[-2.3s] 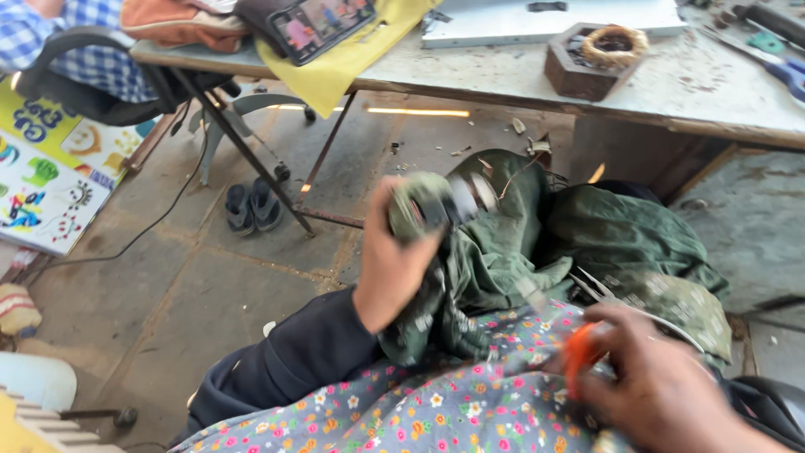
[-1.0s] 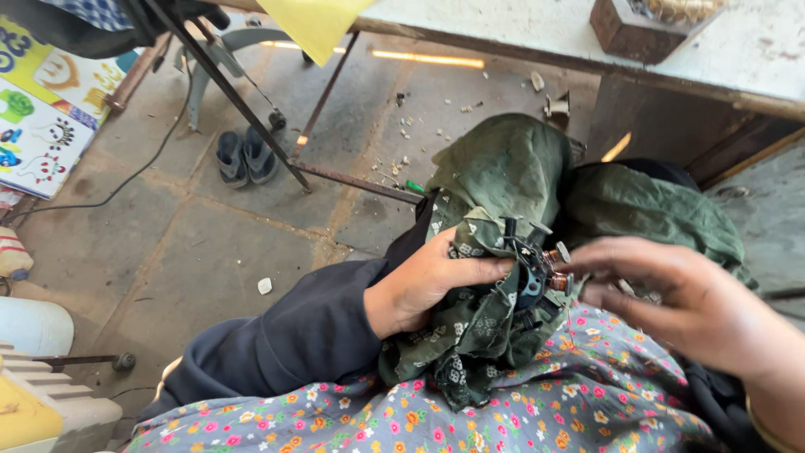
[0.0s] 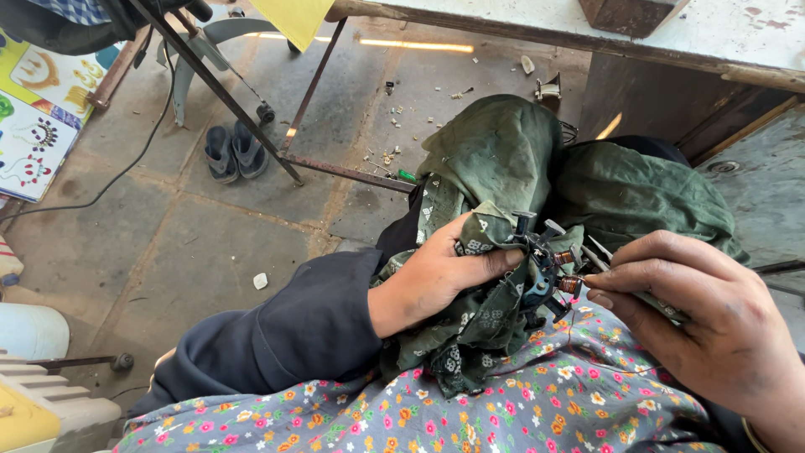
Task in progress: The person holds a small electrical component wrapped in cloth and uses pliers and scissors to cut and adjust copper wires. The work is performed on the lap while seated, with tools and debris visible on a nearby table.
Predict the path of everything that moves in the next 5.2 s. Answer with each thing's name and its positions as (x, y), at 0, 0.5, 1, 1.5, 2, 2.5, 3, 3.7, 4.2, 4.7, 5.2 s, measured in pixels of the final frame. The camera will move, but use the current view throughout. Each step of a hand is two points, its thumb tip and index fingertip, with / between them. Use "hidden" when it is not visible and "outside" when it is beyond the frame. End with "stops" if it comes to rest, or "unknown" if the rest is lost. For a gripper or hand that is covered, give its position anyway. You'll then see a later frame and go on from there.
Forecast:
motor stator with copper windings: (543, 268) (553, 259) (529, 232) (525, 216) (523, 219) (526, 214) (537, 224) (546, 241) (549, 237) (527, 233) (534, 202)
green patterned cloth: (472, 317) (474, 317) (482, 307) (481, 298) (480, 304) (480, 297) (486, 302) (485, 305) (481, 291) (474, 286) (509, 239)
metal needle-nose pliers: (629, 283) (629, 283) (629, 283) (627, 278) (673, 252) (676, 290) (635, 309) (612, 284) (612, 284) (581, 286) (566, 284)
left hand: (515, 258)/(521, 239) (520, 267)/(518, 223) (507, 260)/(498, 215) (501, 238)/(489, 203) (499, 240)/(492, 208) (494, 228)/(490, 193) (505, 239)/(503, 202) (513, 229)/(509, 201) (528, 223)/(528, 201) (502, 233)/(498, 202) (506, 176)/(513, 164)
right hand: (608, 303)/(604, 279) (603, 281)/(605, 261) (702, 244)/(705, 233) (681, 306)/(665, 276) (702, 276)/(709, 261) (685, 313)/(651, 300) (625, 337)/(607, 295) (607, 308)/(614, 274) (606, 309)/(617, 283) (576, 306)/(582, 292) (554, 297)/(562, 285)

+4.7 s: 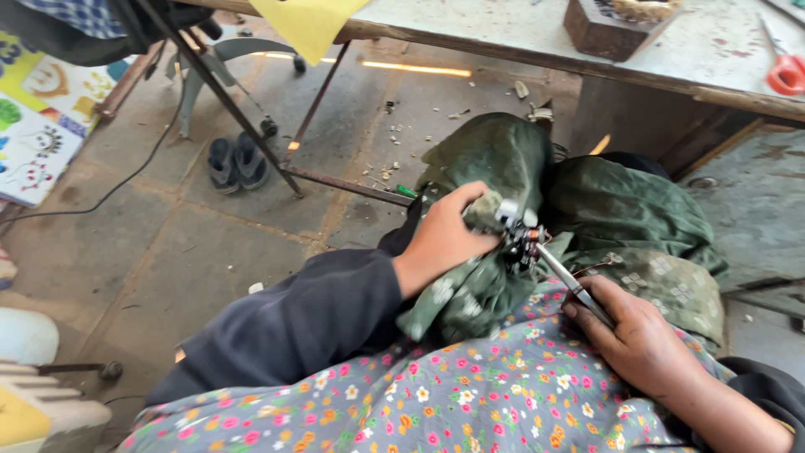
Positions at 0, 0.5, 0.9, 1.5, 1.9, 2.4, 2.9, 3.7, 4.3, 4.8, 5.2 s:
motor stator with copper windings: (521, 235) (527, 209) (522, 211) (543, 210) (570, 200) (571, 232) (601, 217) (605, 206) (598, 201) (610, 202) (608, 198)
green patterned cloth: (470, 287) (503, 245) (498, 250) (509, 251) (519, 252) (524, 278) (540, 270) (548, 273) stops
metal needle-nose pliers: (572, 284) (559, 283) (553, 286) (588, 258) (614, 262) (605, 283) (620, 278) (661, 266) (674, 265) (658, 268) (638, 290)
left hand: (497, 236)/(494, 206) (501, 184)/(507, 173) (506, 189)/(506, 177) (527, 189)/(523, 176) (557, 190)/(557, 158) (581, 208)/(576, 193) (597, 176)/(583, 163) (590, 169)/(577, 153) (585, 167)/(569, 152) (593, 165)/(578, 150) (596, 162)/(575, 144)
right hand: (567, 307)/(574, 294) (547, 300)/(554, 289) (546, 306)/(556, 296) (611, 295)/(616, 259) (611, 296)/(598, 293) (611, 307)/(614, 284) (615, 307)/(608, 321) (653, 292)/(664, 255) (669, 284)/(676, 226) (666, 314)/(664, 250) (641, 333)/(640, 275)

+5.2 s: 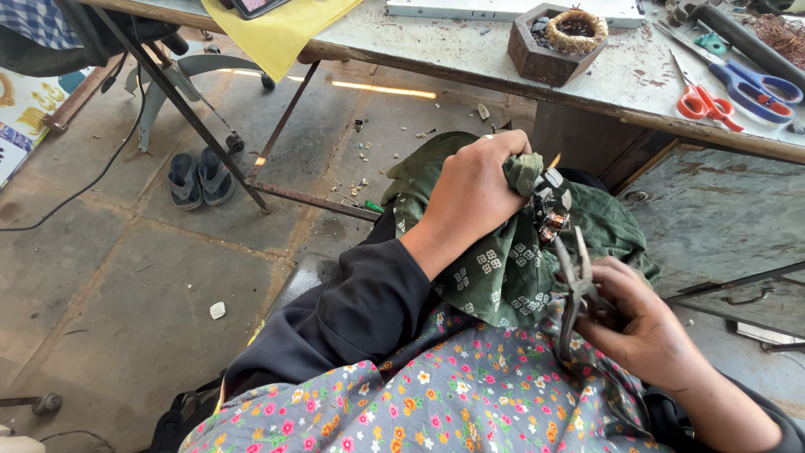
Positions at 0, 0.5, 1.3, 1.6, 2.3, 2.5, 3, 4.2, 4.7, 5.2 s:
motor stator with copper windings: (548, 205) (540, 215) (538, 225) (536, 231) (584, 243) (576, 244) (564, 239) (505, 180) (492, 185) (573, 175)
green patterned cloth: (501, 267) (494, 275) (489, 276) (488, 282) (530, 306) (524, 307) (503, 304) (476, 266) (472, 287) (533, 284)
metal needle-nose pliers: (577, 287) (554, 288) (572, 259) (566, 275) (668, 290) (642, 285) (657, 260) (670, 223) (651, 280) (795, 222)
left hand: (538, 175)/(521, 160) (536, 186)/(518, 176) (531, 202)/(527, 184) (531, 201)/(534, 188) (573, 224)/(562, 196) (566, 224)/(557, 197) (575, 229)/(564, 187) (527, 158)/(508, 139) (524, 145)/(495, 125) (551, 197)/(538, 163)
right hand: (582, 326)/(579, 274) (538, 332)/(564, 276) (587, 287)/(590, 261) (583, 298)/(570, 300) (682, 313)/(637, 315) (647, 319)/(620, 310) (657, 280)/(626, 270) (686, 242)/(650, 230) (620, 327)/(634, 311) (754, 299)/(744, 255)

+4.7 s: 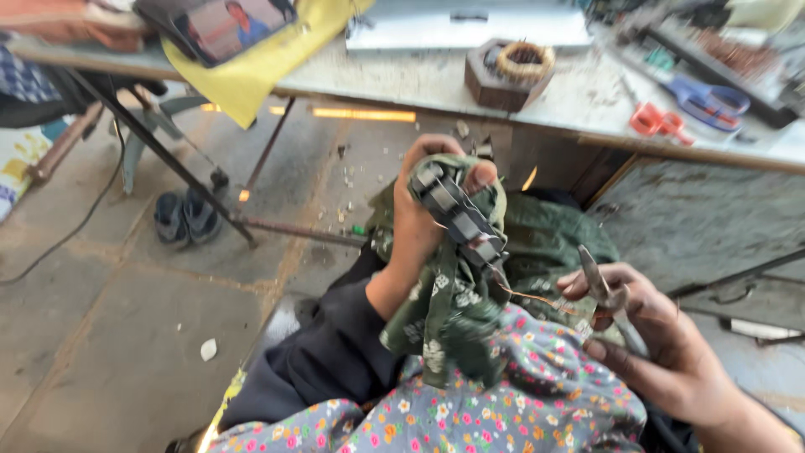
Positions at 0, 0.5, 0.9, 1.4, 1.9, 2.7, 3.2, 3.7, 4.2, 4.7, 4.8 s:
motor stator with copper windings: (459, 216) (538, 199) (568, 219) (541, 183) (560, 209) (600, 310) (591, 311) (572, 279) (560, 228) (565, 228) (563, 220)
green patterned cloth: (447, 315) (509, 305) (524, 318) (515, 291) (509, 306) (513, 347) (513, 346) (506, 334) (501, 305) (508, 313) (509, 307)
metal needle-nose pliers: (610, 299) (726, 244) (779, 208) (692, 252) (651, 269) (616, 260) (612, 264) (661, 240) (669, 257) (644, 277) (643, 275)
left hand: (485, 178)/(456, 161) (518, 222)/(506, 188) (542, 234)/(543, 197) (501, 195)/(509, 153) (519, 207)/(521, 177) (591, 330)/(586, 254) (588, 316)/(577, 258) (569, 279)/(561, 237) (533, 210)/(538, 181) (524, 201)/(538, 170) (517, 200)/(533, 171)
right hand: (586, 345)/(595, 330) (695, 317)/(684, 275) (764, 256)/(750, 234) (649, 286)/(654, 253) (635, 285)/(666, 288) (626, 291)/(646, 275) (631, 295)/(642, 275) (680, 265)/(663, 271) (694, 290)/(650, 274) (679, 309)/(632, 298) (677, 308)/(627, 293)

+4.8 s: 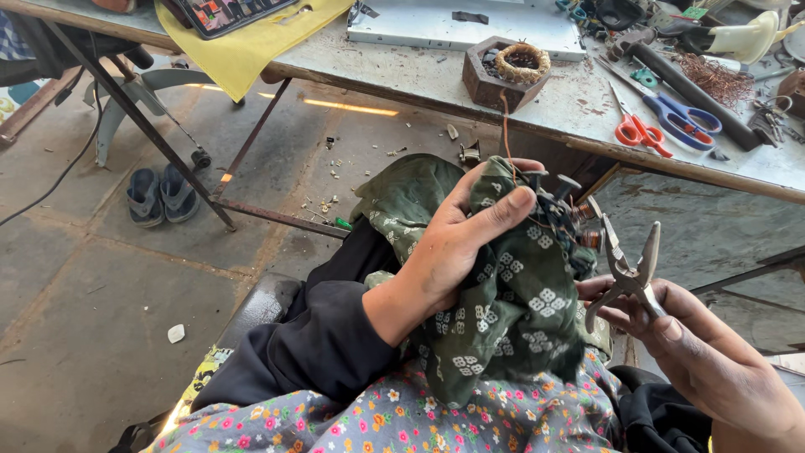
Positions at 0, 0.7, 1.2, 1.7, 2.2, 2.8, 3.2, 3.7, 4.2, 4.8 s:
motor stator with copper windings: (562, 219) (539, 202) (492, 215) (540, 212) (567, 253) (576, 286) (587, 298) (585, 289) (580, 285) (591, 306)
green patterned cloth: (503, 302) (486, 289) (461, 307) (493, 304) (493, 322) (472, 348) (468, 361) (475, 360) (487, 351) (451, 355)
metal needle-nose pliers: (630, 281) (615, 285) (588, 295) (557, 291) (570, 293) stops
left hand: (519, 195)/(535, 170) (494, 183)/(542, 211) (477, 201)/(495, 175) (491, 184)/(499, 166) (546, 255)/(536, 220) (570, 293)/(560, 253) (568, 297)/(565, 263) (564, 277)/(560, 248) (571, 277)/(563, 249) (578, 321)/(574, 280)
right hand: (661, 315)/(613, 299) (650, 327)/(595, 300) (611, 335)/(576, 311) (551, 327)/(567, 298) (602, 289)/(607, 262) (587, 339)/(604, 300) (596, 345)/(589, 307) (592, 330)/(591, 299) (600, 326)/(595, 279) (592, 343)/(593, 304)

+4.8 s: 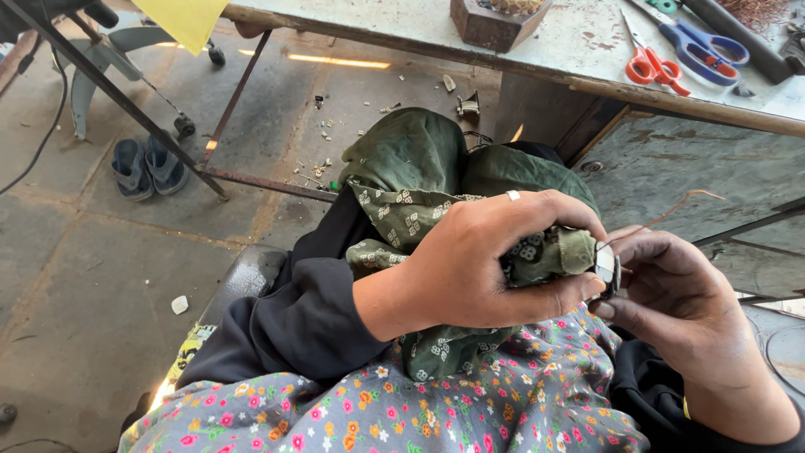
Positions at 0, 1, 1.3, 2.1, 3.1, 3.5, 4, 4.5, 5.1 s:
motor stator with copper windings: (604, 269) (513, 228) (450, 235) (452, 202) (434, 198) (444, 198) (458, 208) (488, 214) (491, 226)
green patterned cloth: (447, 333) (483, 324) (487, 320) (467, 301) (479, 282) (479, 291) (474, 305) (473, 308) (466, 307)
orange-handled scissors: (646, 63) (646, 63) (646, 63) (646, 63) (650, 93) (536, 215) (545, 228) (554, 231) (566, 260)
left hand: (590, 290)/(585, 243) (499, 175)/(548, 210) (447, 144)/(517, 199) (436, 134)/(506, 168) (468, 141)/(522, 208) (471, 141)/(521, 209) (469, 137)/(514, 196) (484, 131)/(526, 187) (503, 151)/(532, 203)
right hand: (604, 308)/(606, 266) (603, 310)/(597, 277) (591, 319)/(587, 280) (632, 165)/(644, 138) (614, 122)/(634, 96) (561, 265)/(562, 197) (560, 289)/(561, 219) (565, 301)/(571, 217) (585, 322)/(585, 240)

